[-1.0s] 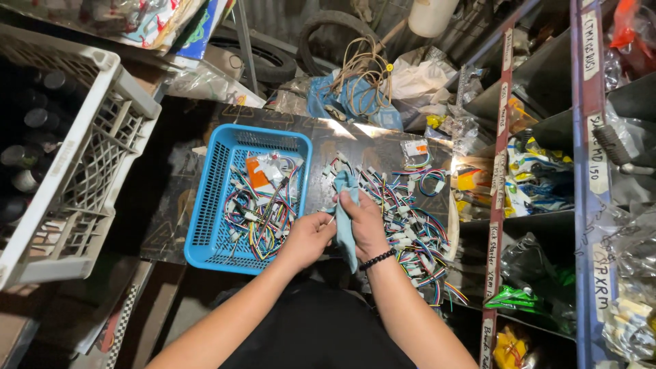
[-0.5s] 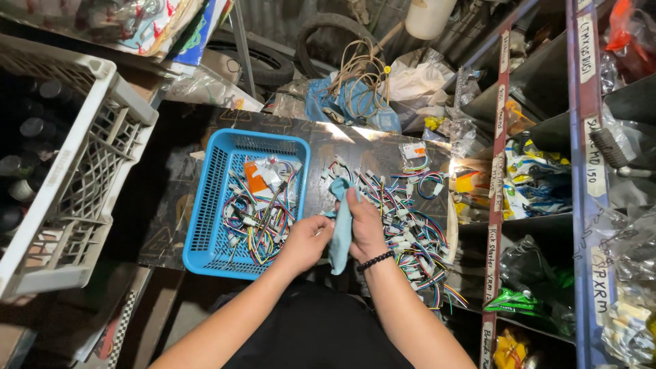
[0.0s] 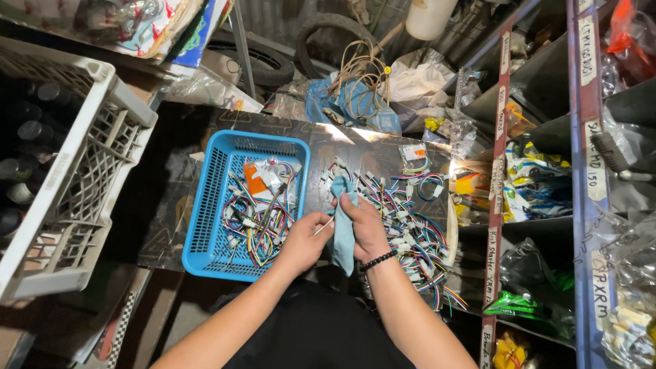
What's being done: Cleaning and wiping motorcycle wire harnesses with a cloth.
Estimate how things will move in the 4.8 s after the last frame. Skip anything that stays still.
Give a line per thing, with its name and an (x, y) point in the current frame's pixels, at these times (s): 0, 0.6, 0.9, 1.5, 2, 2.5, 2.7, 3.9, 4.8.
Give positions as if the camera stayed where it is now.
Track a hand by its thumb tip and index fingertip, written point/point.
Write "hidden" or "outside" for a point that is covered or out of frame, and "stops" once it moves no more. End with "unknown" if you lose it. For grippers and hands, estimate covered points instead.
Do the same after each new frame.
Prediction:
light blue cloth: (343, 222) (332, 230) (338, 225) (330, 238) (334, 233) (330, 240) (332, 234) (337, 219) (341, 211)
multicolored wire harness with white connectors: (328, 222) (327, 205) (330, 209) (331, 196) (328, 212) (331, 196) (340, 198) (351, 189) (351, 192)
left hand: (333, 226)/(338, 226) (321, 213)/(326, 232) (324, 218)/(330, 226) (325, 220)/(326, 225) (327, 223)/(329, 226) (320, 224)/(328, 228) (326, 226)/(332, 224) (328, 223)/(328, 217) (329, 229)/(326, 217)
right hand: (345, 194)/(339, 201) (328, 199)/(329, 204) (342, 190)/(339, 202) (326, 204)/(327, 215) (343, 203)/(343, 209) (329, 209)/(330, 214) (338, 202)/(339, 209) (343, 194)/(340, 202) (349, 191)/(345, 194)

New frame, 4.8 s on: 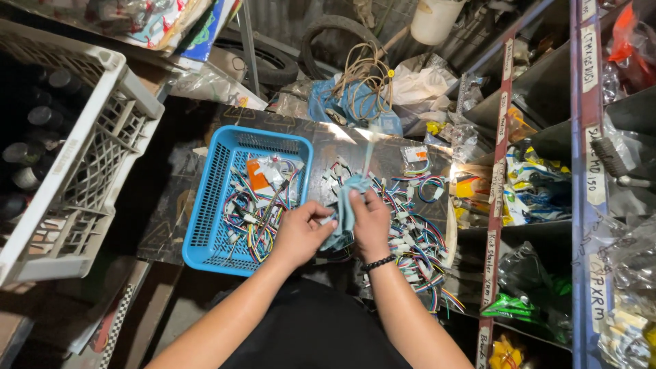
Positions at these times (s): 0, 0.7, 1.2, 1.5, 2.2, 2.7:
light blue cloth: (345, 209) (353, 201) (338, 211) (354, 206) (330, 209) (337, 214)
multicolored wire harness with white connectors: (356, 191) (361, 191) (351, 191) (355, 201) (328, 199) (334, 211)
left hand: (333, 227)/(330, 215) (332, 228)/(330, 216) (319, 208)/(327, 197) (324, 212)/(329, 204) (316, 196)/(322, 184) (330, 216)/(340, 203)
right hand: (354, 190)/(350, 192) (366, 181)/(360, 189) (341, 195)/(342, 199) (374, 184)/(372, 195) (342, 195)/(339, 209) (348, 193)/(340, 204)

